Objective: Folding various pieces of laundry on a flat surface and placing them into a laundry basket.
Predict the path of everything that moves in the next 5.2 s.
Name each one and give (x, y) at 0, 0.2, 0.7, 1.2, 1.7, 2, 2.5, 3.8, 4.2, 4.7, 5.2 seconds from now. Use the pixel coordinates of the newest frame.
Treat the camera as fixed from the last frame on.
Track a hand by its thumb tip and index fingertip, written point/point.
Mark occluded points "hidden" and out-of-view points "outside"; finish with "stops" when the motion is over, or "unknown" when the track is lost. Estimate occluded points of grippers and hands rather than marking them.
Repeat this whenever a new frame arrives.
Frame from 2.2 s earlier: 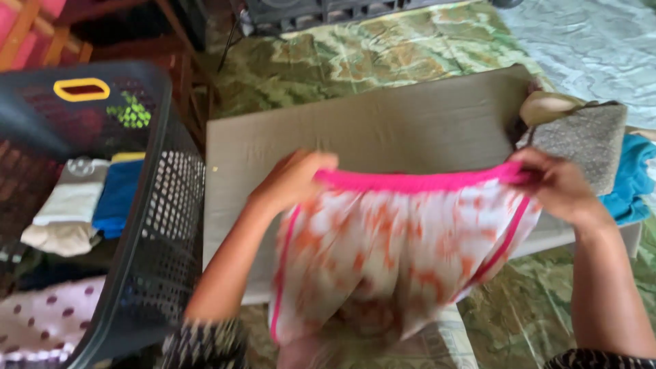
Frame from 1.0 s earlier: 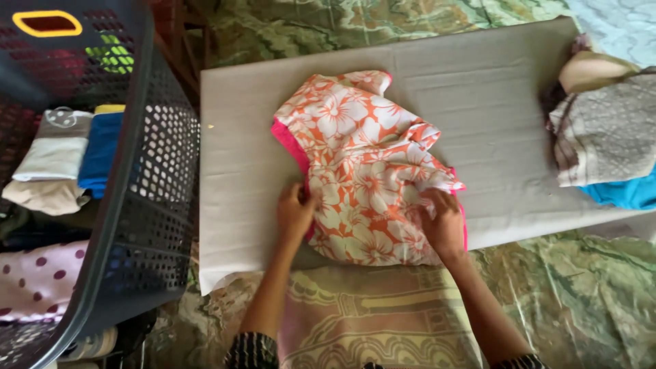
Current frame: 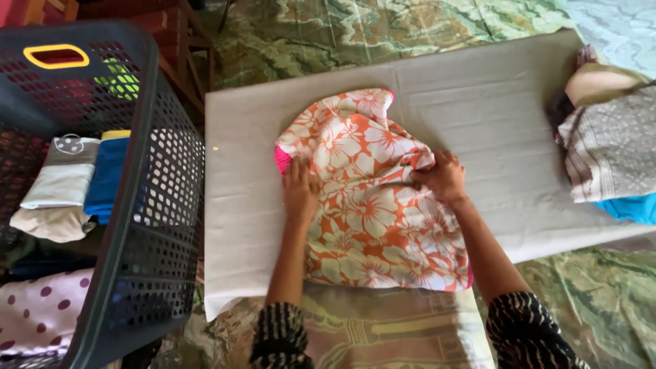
orange and white floral shorts with pink trim: (371, 193) (371, 191) (375, 187) (376, 188) (374, 194) (374, 199) (375, 198) (371, 198) (371, 181) (370, 184) (369, 174)
left hand: (315, 176)/(305, 160) (318, 178)/(308, 159) (320, 176)/(308, 157) (320, 177)/(308, 158) (295, 175)/(276, 164) (294, 161)/(285, 152) (311, 156)/(304, 147) (288, 150)/(276, 138) (281, 130)/(253, 122) (296, 176)/(277, 160) (290, 191)/(290, 178)
right hand: (413, 173)/(430, 157) (413, 163)/(421, 153) (484, 149)/(481, 148) (433, 151)/(442, 142) (443, 164)/(455, 161) (427, 133)/(442, 126) (409, 114)/(415, 108) (418, 106)/(414, 101) (413, 91)/(424, 74) (438, 133)/(446, 131) (456, 180)/(469, 174)

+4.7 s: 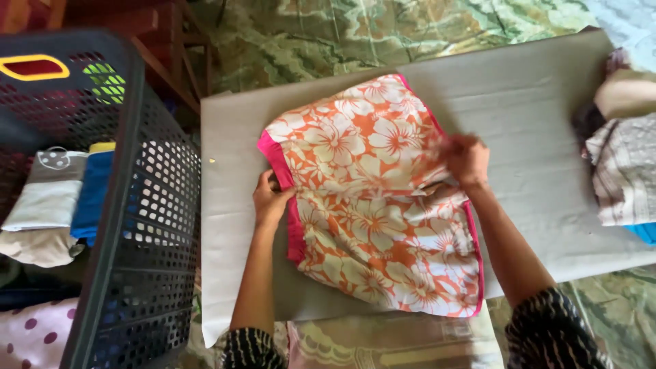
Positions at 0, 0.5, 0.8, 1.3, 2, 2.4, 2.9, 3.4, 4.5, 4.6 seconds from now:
orange and white floral shorts with pink trim: (374, 195) (374, 187) (373, 187) (370, 184) (378, 185) (379, 185) (378, 188) (377, 182) (382, 183) (382, 185)
left hand: (295, 187)/(274, 169) (289, 205)/(289, 191) (294, 230)/(285, 220) (301, 238)/(292, 230) (306, 250)/(293, 240) (305, 249)/(294, 241) (295, 237)/(299, 229) (310, 208)/(297, 198) (288, 181)/(290, 173) (288, 173)/(286, 163)
right hand: (448, 140)/(456, 137) (469, 195)/(483, 188) (451, 246)/(478, 227) (460, 234)/(474, 241) (481, 228)/(491, 227) (471, 273)/(479, 267) (484, 243)/(491, 242) (460, 190)/(464, 179) (470, 174)/(480, 168) (470, 174)/(480, 168)

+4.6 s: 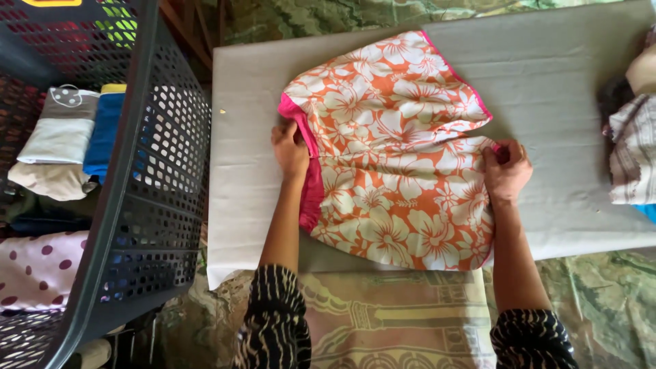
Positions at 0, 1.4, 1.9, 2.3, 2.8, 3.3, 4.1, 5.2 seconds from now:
left hand: (301, 134)/(299, 123) (327, 154)/(307, 128) (328, 153)/(308, 129) (327, 154)/(308, 129) (324, 154)/(308, 129) (320, 156)/(299, 131) (321, 236)/(325, 220) (318, 226)/(317, 221)
right hand: (486, 149)/(497, 143) (483, 137)/(488, 133) (475, 138)/(481, 131) (482, 126)/(495, 110) (474, 118)/(471, 110) (492, 173)/(509, 165) (462, 263)/(470, 249) (462, 219)/(473, 212)

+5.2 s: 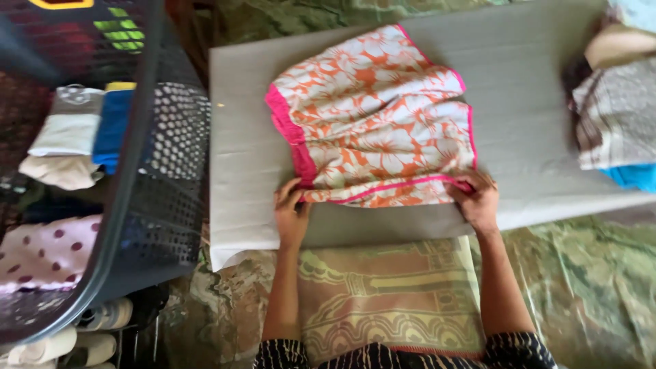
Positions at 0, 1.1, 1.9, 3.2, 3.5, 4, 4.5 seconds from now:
orange and white floral shorts with pink trim: (377, 121) (375, 153) (368, 130) (353, 146) (361, 166) (410, 149) (417, 184)
left hand: (310, 200)/(309, 193) (309, 230)/(306, 217) (288, 152)/(281, 152) (279, 148)/(274, 149) (284, 159)/(278, 158) (281, 154)/(277, 148) (278, 152)/(279, 155)
right hand: (442, 186)/(451, 179) (497, 228)/(487, 224) (424, 68)/(427, 61) (371, 104)/(376, 96) (392, 148)/(398, 124) (550, 107)/(558, 112) (556, 124)/(572, 110)

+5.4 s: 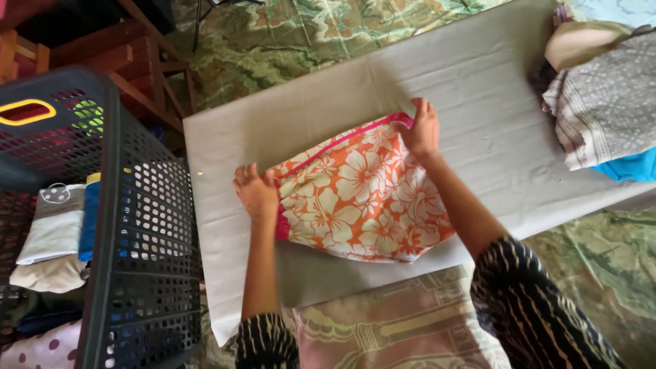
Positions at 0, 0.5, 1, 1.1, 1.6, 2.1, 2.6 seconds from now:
left hand: (271, 172)/(260, 167) (319, 189)/(308, 168) (316, 189)/(310, 167) (337, 183)/(337, 164) (302, 189)/(287, 171) stops
right hand: (395, 125)/(408, 103) (318, 192)/(316, 163) (378, 158)/(385, 130) (378, 158)/(385, 131) (378, 159)/(386, 132) (347, 173)/(352, 152) (371, 153)/(378, 132)

